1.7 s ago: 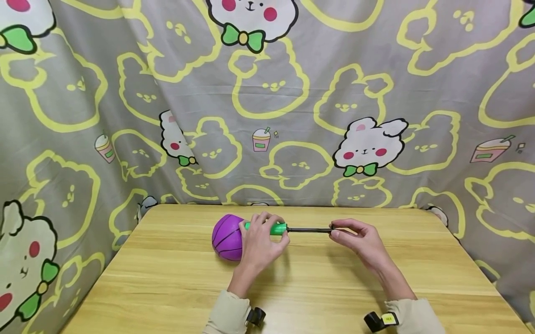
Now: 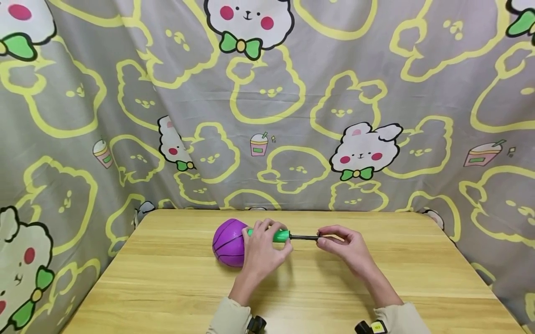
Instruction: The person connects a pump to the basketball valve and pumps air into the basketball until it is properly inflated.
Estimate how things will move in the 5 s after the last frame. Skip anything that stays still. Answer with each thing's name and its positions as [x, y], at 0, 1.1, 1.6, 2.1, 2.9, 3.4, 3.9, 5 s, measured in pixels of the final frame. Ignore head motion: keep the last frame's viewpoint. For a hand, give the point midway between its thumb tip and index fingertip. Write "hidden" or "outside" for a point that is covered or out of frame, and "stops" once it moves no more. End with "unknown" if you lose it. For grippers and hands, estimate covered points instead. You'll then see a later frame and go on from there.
right hand: [322, 239] [321, 239] [310, 242] [318, 240] [330, 237] [316, 240] [307, 242] [330, 237]

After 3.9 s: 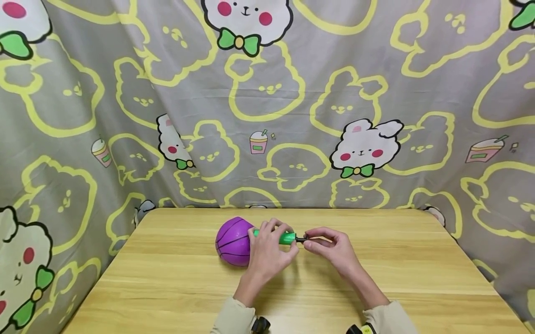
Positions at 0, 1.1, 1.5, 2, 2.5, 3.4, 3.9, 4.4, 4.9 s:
green hand pump with black plunger: [286, 238] [277, 232] [283, 236] [288, 239] [275, 231] [282, 235] [290, 240] [284, 236] [276, 232]
left hand: [294, 241] [283, 234] [292, 238] [295, 241] [283, 233] [290, 237] [297, 241] [292, 238] [284, 233]
right hand: [308, 240] [330, 235] [318, 239] [310, 241] [330, 235] [322, 239] [310, 242] [319, 239] [335, 234]

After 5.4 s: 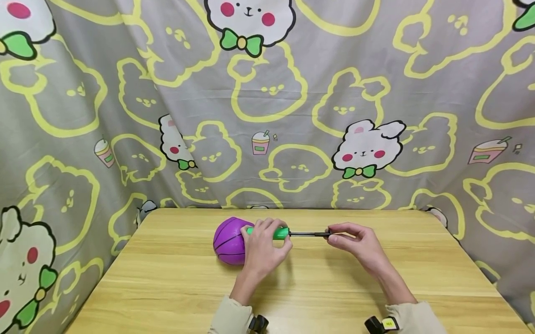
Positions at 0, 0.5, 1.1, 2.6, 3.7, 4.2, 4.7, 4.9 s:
green hand pump with black plunger: [280, 233] [287, 237] [290, 238] [284, 236] [280, 234] [275, 232] [281, 235] [284, 236]
right hand: [332, 236] [318, 239] [313, 240] [323, 239] [324, 238] [333, 236] [323, 239] [318, 240]

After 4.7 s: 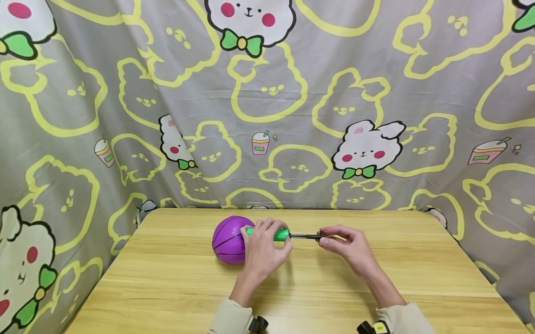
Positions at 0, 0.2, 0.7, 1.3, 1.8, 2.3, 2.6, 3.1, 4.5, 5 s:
right hand: [323, 239] [317, 240] [311, 241] [329, 236] [333, 235] [324, 238] [317, 240] [312, 240] [326, 235] [313, 240]

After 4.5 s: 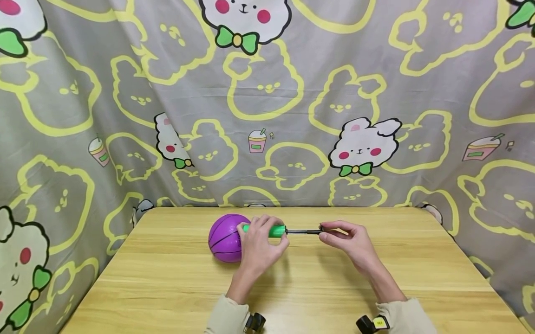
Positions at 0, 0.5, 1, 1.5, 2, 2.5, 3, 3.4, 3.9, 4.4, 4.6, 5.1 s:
green hand pump with black plunger: [277, 231] [284, 235] [282, 233] [272, 228] [274, 229] [281, 232] [288, 236] [280, 232] [273, 228] [276, 230] [279, 232] [286, 237]
left hand: [285, 233] [292, 237] [290, 236] [280, 231] [282, 231] [289, 235] [297, 239] [288, 234] [281, 230] [284, 232] [286, 234] [294, 239]
right hand: [323, 233] [310, 238] [313, 237] [330, 232] [329, 233] [317, 236] [310, 239] [321, 235] [332, 232] [330, 233] [325, 234] [311, 239]

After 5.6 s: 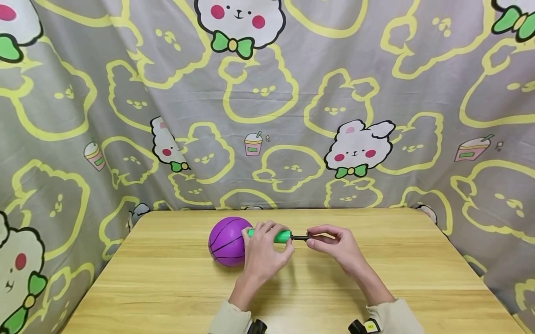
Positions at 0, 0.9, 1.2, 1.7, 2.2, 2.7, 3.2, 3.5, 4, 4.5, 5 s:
green hand pump with black plunger: [282, 237] [272, 229] [275, 231] [281, 236] [279, 234] [270, 230] [271, 230] [276, 233] [282, 237] [272, 231] [270, 230]
left hand: [290, 239] [280, 232] [282, 233] [290, 238] [288, 237] [277, 232] [279, 232] [284, 235] [291, 238] [279, 233] [277, 232]
right hand: [310, 238] [329, 230] [324, 232] [307, 239] [312, 237] [328, 232] [326, 233] [317, 236] [304, 239] [319, 233] [329, 231]

